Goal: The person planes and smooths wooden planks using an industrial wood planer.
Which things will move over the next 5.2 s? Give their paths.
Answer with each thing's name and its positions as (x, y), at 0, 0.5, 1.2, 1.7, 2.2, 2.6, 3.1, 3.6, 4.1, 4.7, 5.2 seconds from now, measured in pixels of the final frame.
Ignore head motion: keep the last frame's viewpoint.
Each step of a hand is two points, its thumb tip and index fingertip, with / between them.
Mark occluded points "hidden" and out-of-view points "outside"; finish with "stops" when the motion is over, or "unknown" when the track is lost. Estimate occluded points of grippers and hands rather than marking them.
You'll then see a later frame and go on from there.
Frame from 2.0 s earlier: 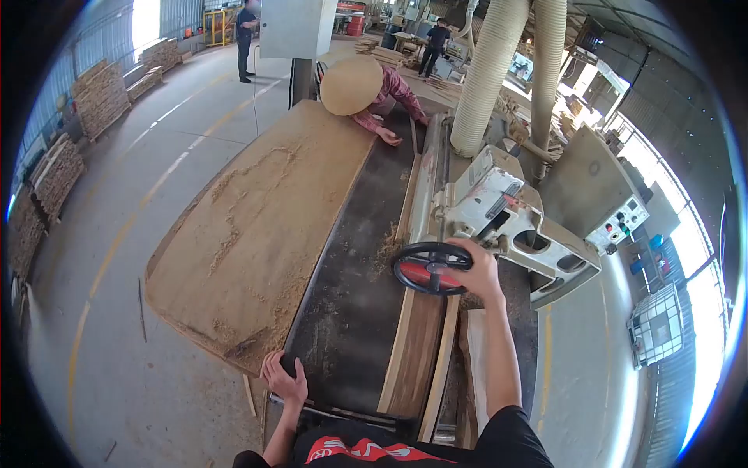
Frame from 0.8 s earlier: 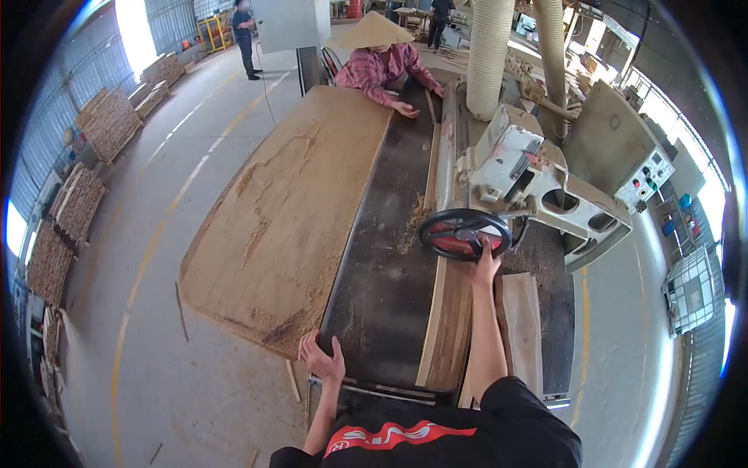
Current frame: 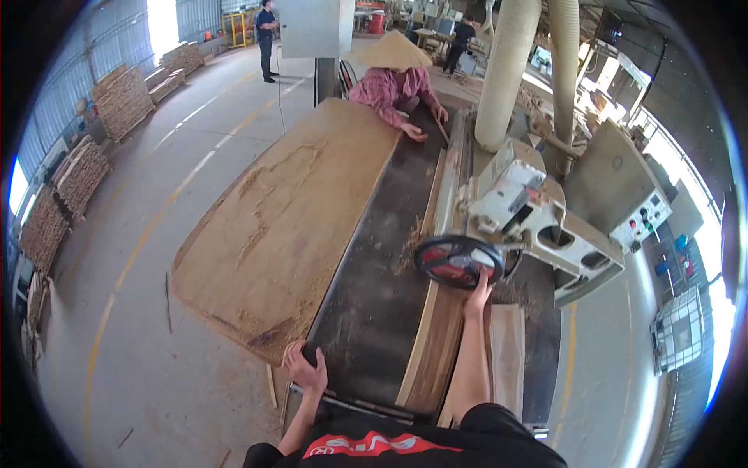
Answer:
right hand: (485, 267)/(485, 263) (463, 247)/(476, 242) (478, 249)/(488, 244) (472, 269)/(466, 272) (481, 249)/(486, 243) (472, 270)/(473, 272) (486, 265)/(476, 269) (477, 254)/(482, 239) (463, 276)/(456, 285) (510, 253)/(518, 253) (516, 261)/(510, 261)

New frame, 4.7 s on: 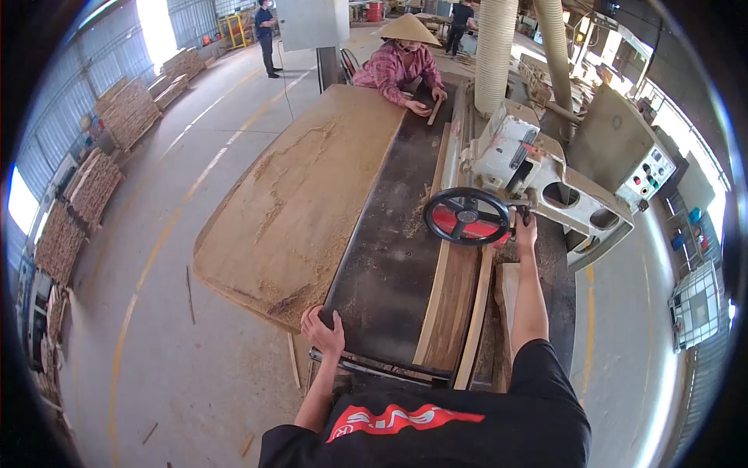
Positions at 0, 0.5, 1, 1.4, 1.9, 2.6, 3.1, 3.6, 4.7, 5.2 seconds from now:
narrow two-tone wooden plank: (450, 298) (450, 298) (450, 298) (450, 298) (419, 288) (320, 270) (304, 266) stops
wide brown rough-edged plank: hidden hidden hidden hidden hidden hidden (445, 281) (437, 281) (353, 297) (352, 290)
left hand: (334, 313)/(319, 307) (334, 313)/(319, 307) (334, 312)/(319, 306) (444, 320)/(430, 298) (406, 340)/(395, 298) (335, 314)/(300, 293) (358, 301)/(334, 284) (456, 319)/(427, 276) (379, 360)/(337, 324) (375, 360)/(332, 323)
right hand: (517, 212)/(525, 212) (524, 218)/(518, 220) (518, 223)/(519, 219) stops

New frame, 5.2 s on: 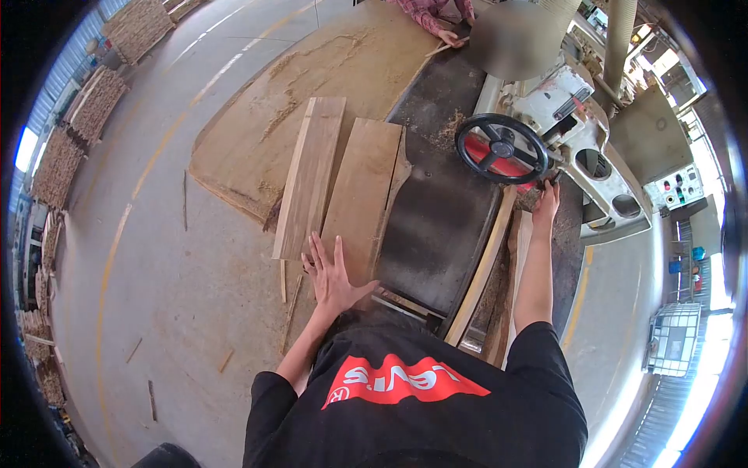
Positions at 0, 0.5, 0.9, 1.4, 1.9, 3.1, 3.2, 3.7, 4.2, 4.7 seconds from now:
black handwheel: (501, 149) (501, 149) (501, 149) (500, 148) (498, 155) (505, 152) (507, 152) (510, 155) (516, 153) (517, 153)
wide brown rough-edged plank: (362, 201) (363, 198) (362, 198) (364, 199) (367, 175) stops
left hand: (375, 283)/(336, 234) (373, 284)/(334, 236) (372, 283)/(336, 233) (376, 275)/(339, 231) (517, 153)/(549, 119) (525, 142)/(524, 132) (527, 145)/(523, 132) (533, 155)/(523, 134) (526, 152)/(520, 133) (519, 145)/(516, 132)
right hand: (546, 179)/(551, 174) (532, 195)/(536, 191) (569, 155)/(560, 148) (554, 137)/(542, 139) (553, 141)/(539, 142) (543, 134)/(533, 151) (544, 133)/(533, 151) (561, 149)/(558, 152) (668, 203)/(683, 199) (665, 204)/(680, 196)

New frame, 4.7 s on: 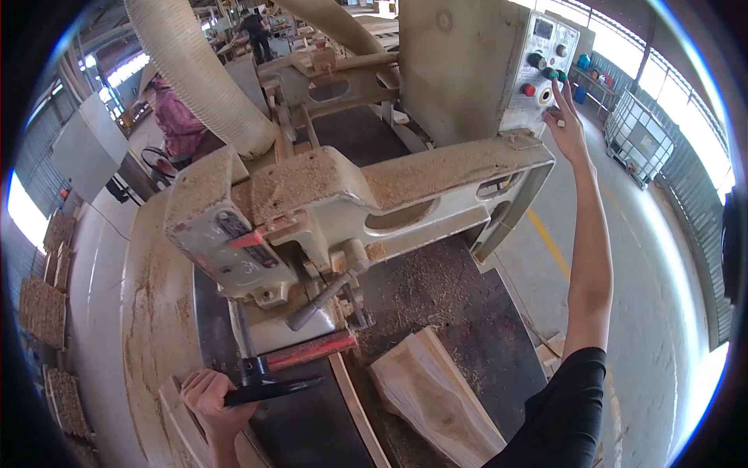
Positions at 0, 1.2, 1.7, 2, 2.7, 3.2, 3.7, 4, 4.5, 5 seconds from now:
black handwheel: (267, 388) (261, 380) (285, 359) (286, 363) (287, 348) (277, 338) (270, 348) (274, 374) (258, 361) (271, 369)
left hand: (255, 386)/(228, 395) (226, 380)/(230, 384) (217, 431)/(219, 425) (202, 393)/(186, 384) (295, 370)/(322, 374) outside/(223, 460) (269, 370)/(287, 370) (351, 423)/(344, 427) (225, 371)/(216, 374) (330, 385)/(349, 394)
right hand: (544, 112)/(553, 78) (215, 369)/(263, 375) (256, 412)/(257, 405) (270, 419)/(270, 411) (182, 393)/(187, 392) (245, 411)/(253, 410) (291, 365)/(291, 361) (186, 397)/(199, 402) (252, 418)/(255, 419) (176, 425)/(195, 406)

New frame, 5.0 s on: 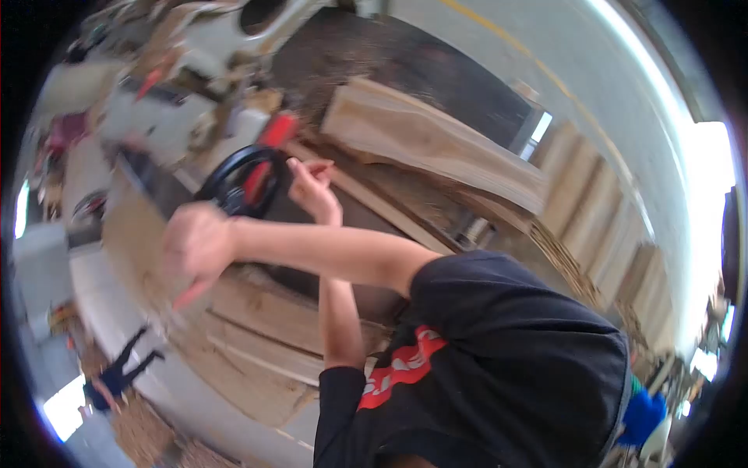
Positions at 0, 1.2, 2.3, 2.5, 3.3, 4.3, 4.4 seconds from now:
wide brown rough-edged plank: (280, 310) (280, 310) (303, 320) (320, 301) (346, 307) (362, 290) (359, 288)
left hand: (294, 166)/(319, 168) (227, 242)/(198, 264) (346, 300)/(303, 326) (372, 312)/(327, 315) (429, 339)/(381, 330) (437, 324)/(384, 310) (437, 324)/(383, 309)
right hand: (183, 299)/(186, 262) (262, 132)/(263, 139) (367, 317)/(343, 299) (382, 313)/(360, 293) (409, 307)/(398, 291) (411, 290)/(403, 272) (411, 291)/(402, 272)

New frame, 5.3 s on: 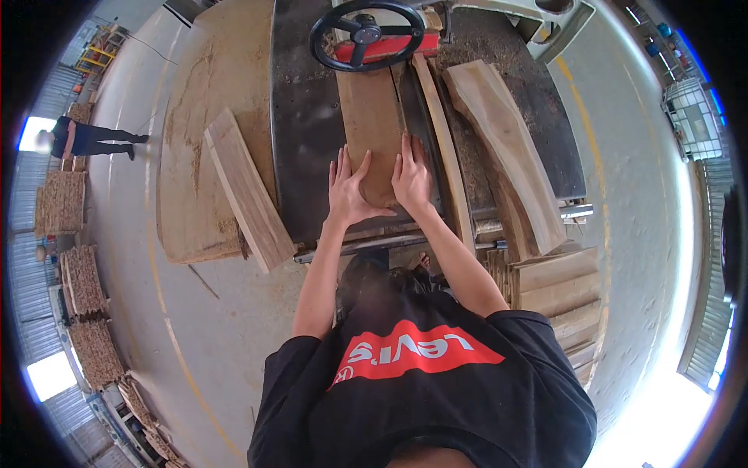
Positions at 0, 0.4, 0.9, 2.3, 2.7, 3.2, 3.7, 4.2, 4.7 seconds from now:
narrow two-tone wooden plank: (248, 193) (248, 193) (248, 193) (248, 185) (248, 193) (253, 196) (314, 188) (374, 194) (416, 180)
wide brown rough-edged plank: (374, 123) (370, 95) (367, 84) hidden hidden hidden hidden hidden hidden
left hand: (392, 213)/(369, 150) (385, 175)/(361, 114) (383, 124)/(345, 83) (261, 167)/(222, 184) (259, 168)/(220, 185) (262, 173)/(232, 183) (273, 170)/(311, 144) (308, 189)/(338, 180) (373, 181)/(395, 168)
right hand: (401, 155)/(409, 134) (392, 120)/(400, 101) (429, 50)/(431, 44) (304, 117)/(306, 114) (311, 49)/(312, 47) (347, 96)/(350, 93) (356, 282)/(353, 224) (404, 290)/(412, 281) (427, 270)/(420, 269)

